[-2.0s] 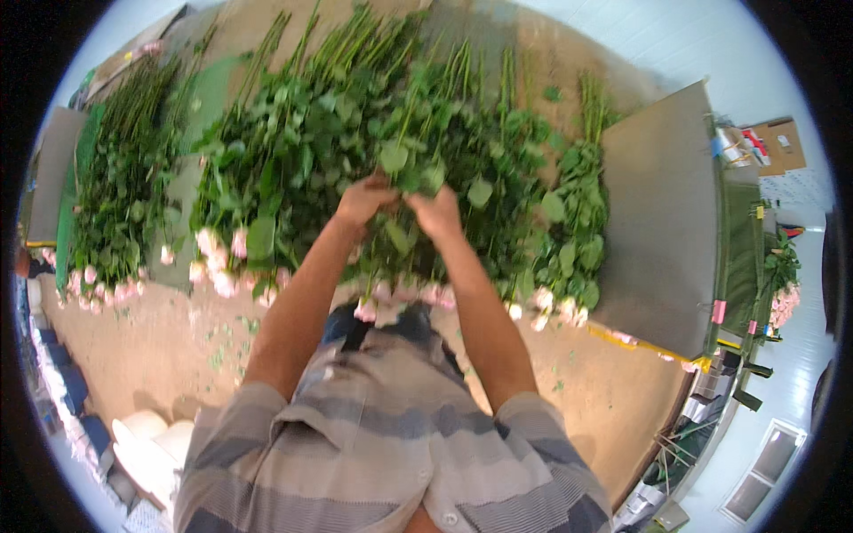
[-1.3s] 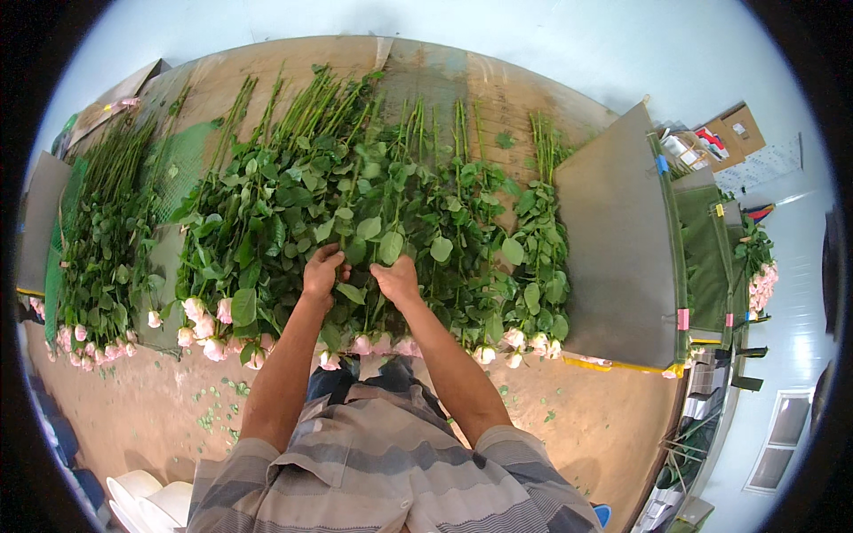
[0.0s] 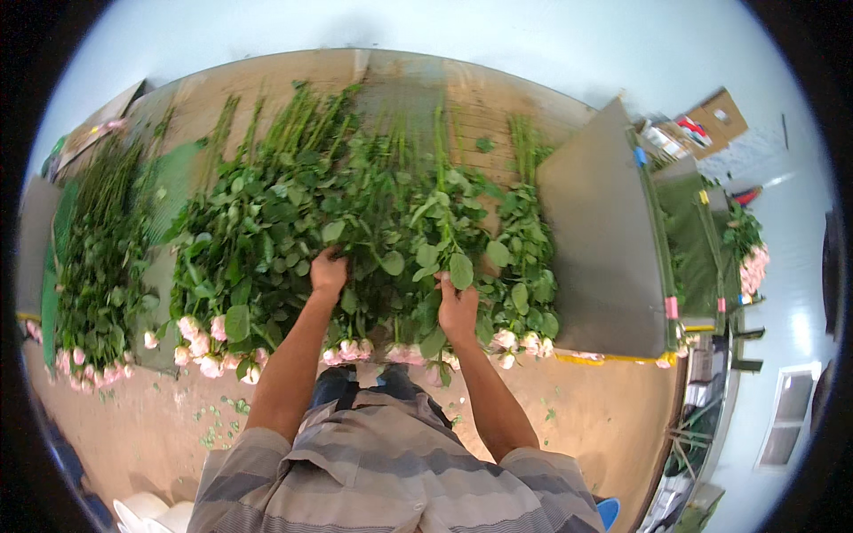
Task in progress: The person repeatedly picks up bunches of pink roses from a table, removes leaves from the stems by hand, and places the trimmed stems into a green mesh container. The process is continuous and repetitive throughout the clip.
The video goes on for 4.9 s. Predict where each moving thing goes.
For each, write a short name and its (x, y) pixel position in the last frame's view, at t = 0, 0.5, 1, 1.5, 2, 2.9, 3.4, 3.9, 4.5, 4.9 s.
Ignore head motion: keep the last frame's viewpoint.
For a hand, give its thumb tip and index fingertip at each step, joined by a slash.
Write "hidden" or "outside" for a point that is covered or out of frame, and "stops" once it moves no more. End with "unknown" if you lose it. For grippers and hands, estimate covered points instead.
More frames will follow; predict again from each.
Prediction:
long-stemmed pink rose: (445, 243) (698, 258) (668, 259) hidden hidden hidden hidden hidden hidden hidden
long-stemmed pink rose: (344, 233) (344, 233) (337, 230) (455, 224) (467, 239) hidden hidden hidden hidden hidden
leafy bunch of pink roses: (446, 253) (446, 253) (446, 253) (446, 253) (446, 253) (446, 253) (466, 239) (468, 237) (502, 237) (732, 370)
left hand: (343, 258)/(335, 248) (333, 258)/(325, 246) (335, 251)/(325, 240) (457, 243)/(442, 229) (467, 263)/(455, 250) (427, 312)/(434, 289) (409, 311)/(408, 288) (389, 308)/(386, 285) (397, 320)/(396, 297) (450, 345)/(455, 329)
right hand: (445, 275)/(439, 278) (697, 308)/(697, 300) (683, 287)/(686, 281) (661, 401)/(660, 385) (528, 373)/(523, 366) (444, 290)/(473, 260) (465, 282)/(487, 259) (457, 276)/(487, 258) (505, 292)/(499, 289) (700, 400)/(703, 391)

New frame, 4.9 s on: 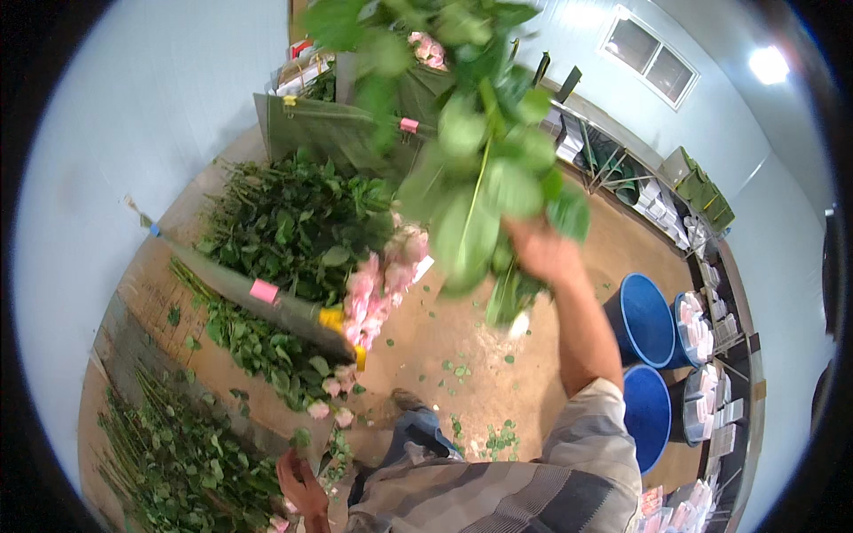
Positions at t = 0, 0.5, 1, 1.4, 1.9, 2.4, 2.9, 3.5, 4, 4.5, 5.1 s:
leafy bunch of pink roses: (200, 446) (200, 446) (200, 446) (202, 447) (226, 411) stops
small bunch of pink roses: hidden hidden hidden hidden hidden outside outside (196, 482) (222, 451) (207, 467) (211, 455)
left hand: (298, 464)/(288, 451) (294, 461)/(280, 451) (238, 493)/(221, 496) (244, 471)/(229, 474) (267, 437)/(254, 430) outside outside (203, 504)/(197, 494) (211, 502)/(199, 502) (216, 497)/(213, 489) (259, 497)/(251, 494)
right hand: (493, 228)/(484, 215) (405, 152)/(404, 142) (489, 296)/(484, 293) (256, 449)/(249, 429) (262, 422)/(256, 409) (237, 513)/(232, 499) (211, 531)/(206, 510) (198, 479)/(211, 474) (226, 462)/(233, 437) (208, 463)/(216, 449) (225, 462)/(231, 454)

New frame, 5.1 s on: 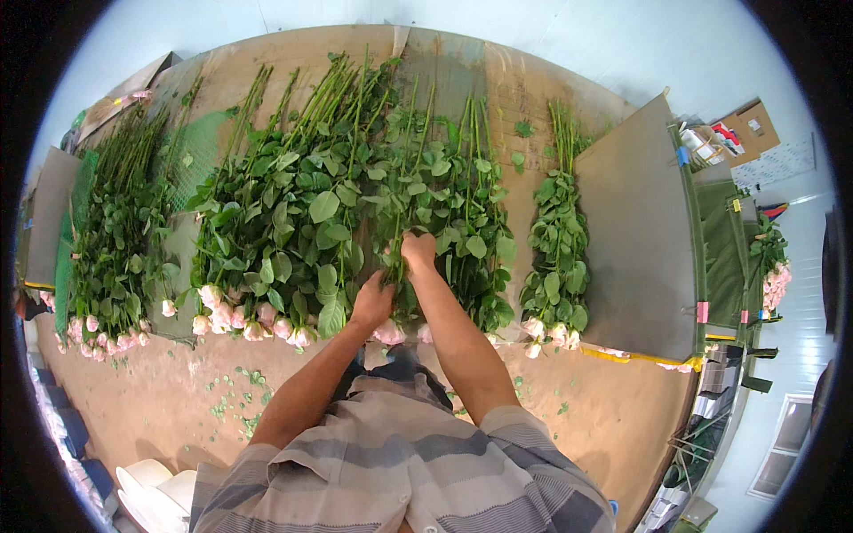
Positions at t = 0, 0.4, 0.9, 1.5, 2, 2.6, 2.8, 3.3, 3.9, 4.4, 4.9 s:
small bunch of pink roses: (407, 213) (417, 209) (433, 214) (460, 223) (472, 225) hidden hidden hidden hidden hidden hidden
long-stemmed pink rose: hidden hidden hidden hidden (351, 200) (345, 207) (363, 205) (398, 207) (413, 209) (574, 245) (556, 231)
left hand: (388, 283)/(380, 269) (389, 285)/(387, 273) (394, 287)/(394, 275) (406, 294)/(400, 281) (406, 294)/(397, 278) (346, 265)/(331, 249) (358, 261)/(349, 243) (376, 287)/(363, 265) (364, 282)/(361, 269) (319, 289)/(324, 281) (298, 242)/(281, 219)
right hand: (403, 230)/(408, 230) (410, 250)/(419, 239) (438, 240)/(443, 233) (479, 249)/(482, 247) (477, 254)/(487, 250) (368, 251)/(372, 244) (355, 235)/(357, 238) (383, 243)/(384, 258) (413, 233)/(407, 237) (576, 265)/(579, 268) (426, 246)/(426, 237)

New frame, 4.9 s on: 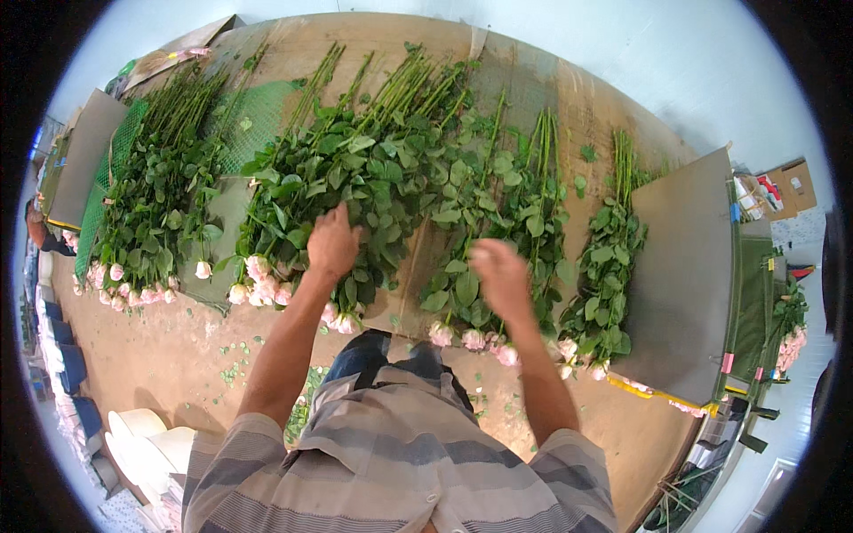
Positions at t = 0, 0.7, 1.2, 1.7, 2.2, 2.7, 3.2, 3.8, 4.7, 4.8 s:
small bunch of pink roses: (373, 207) (426, 215) (453, 224) (415, 209) (420, 218) (484, 233) (464, 227) (472, 226) (487, 227) (487, 227)
long-stemmed pink rose: hidden hidden hidden hidden hidden hidden hidden (536, 210) (501, 226) (503, 224)
left hand: (354, 228)/(340, 201) (319, 206)/(307, 175) (422, 267)/(415, 245) (374, 261)/(387, 259) (376, 255)/(388, 251) (352, 232)/(350, 229) (432, 285)/(428, 266) (431, 290)/(440, 276) (451, 300)/(456, 283) (452, 299)/(457, 282)
right hand: (485, 254)/(486, 244) (424, 214)/(422, 215) (453, 220)/(445, 216) (419, 223)/(431, 227) (420, 222)/(418, 222) (493, 215)/(487, 216) (464, 229)/(466, 224) (522, 219)/(524, 217) (496, 234)/(505, 225) (496, 233)/(505, 224)

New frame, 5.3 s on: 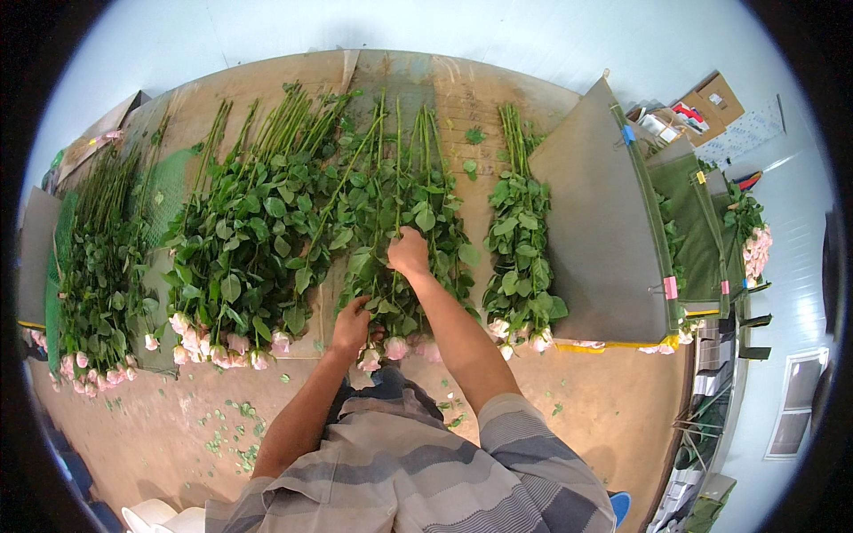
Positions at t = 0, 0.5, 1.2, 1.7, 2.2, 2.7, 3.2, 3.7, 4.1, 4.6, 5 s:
long-stemmed pink rose: (399, 229) (398, 229) (396, 231) (382, 237) (384, 227) (384, 205) (496, 187) (527, 232) (526, 237) (526, 237) hidden
long-stemmed pink rose: (324, 220) (324, 220) (324, 220) (324, 220) (324, 220) (324, 220) (324, 220) (304, 249) (331, 244) (335, 236) (439, 189)
left hand: (367, 312)/(370, 297) (371, 313)/(373, 296) (377, 309)/(379, 291) (354, 306)/(360, 289) (359, 306)/(363, 287) (370, 289)/(377, 281) (342, 297)/(346, 283) (297, 296)/(290, 287) (335, 297)/(328, 293) (334, 293)/(333, 295) (391, 300)/(391, 300)
right hand: (393, 240)/(402, 228) (395, 237)/(403, 226) (390, 239)/(393, 234) (383, 240)/(392, 230) (381, 229)/(391, 220) (388, 212)/(381, 212) (507, 201)/(508, 197) (538, 239)/(550, 230) (465, 261)/(470, 248) (380, 288)/(381, 277) (422, 279)/(426, 277)

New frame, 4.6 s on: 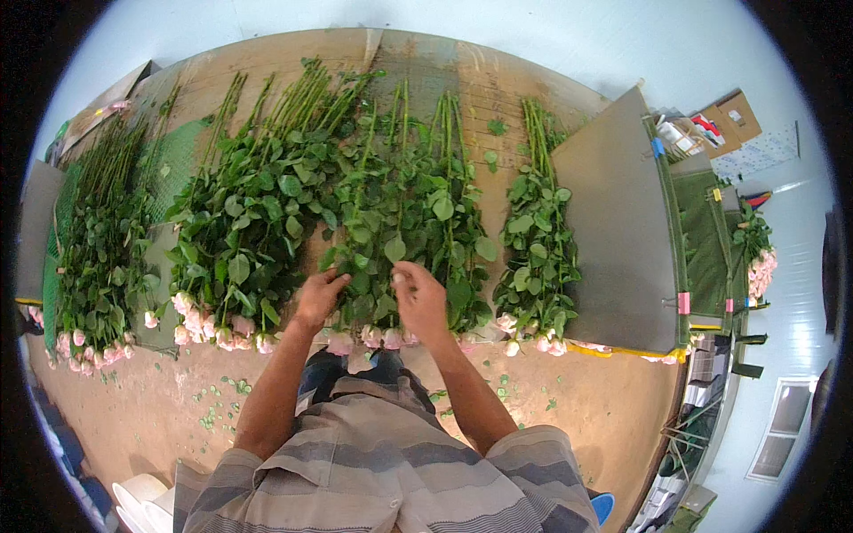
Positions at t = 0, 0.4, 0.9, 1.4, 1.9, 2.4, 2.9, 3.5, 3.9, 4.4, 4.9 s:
long-stemmed pink rose: (357, 220) (474, 184) (717, 251) hidden hidden hidden hidden hidden hidden hidden hidden
small bunch of pink roses: hidden hidden (277, 224) (277, 224) (284, 205) (294, 208) (303, 204) (278, 226) (328, 220) (406, 224) (393, 215)
left hand: (348, 276)/(347, 278) (410, 290)/(409, 290) outside outside (272, 263)/(250, 231) (232, 237)/(220, 219) (260, 252)/(259, 231) (276, 242)/(280, 237) (246, 235)/(248, 227) (310, 251)/(300, 234) (371, 270)/(367, 260)
right hand: (399, 276)/(399, 265) (446, 272)/(448, 270) (719, 294)/(726, 294) (564, 327)/(558, 312) (290, 231)/(298, 238) (330, 224)/(355, 222) (321, 239)/(330, 239) (292, 241)/(305, 237) (337, 228)/(334, 226) (402, 234)/(404, 229) (397, 241)/(394, 251)

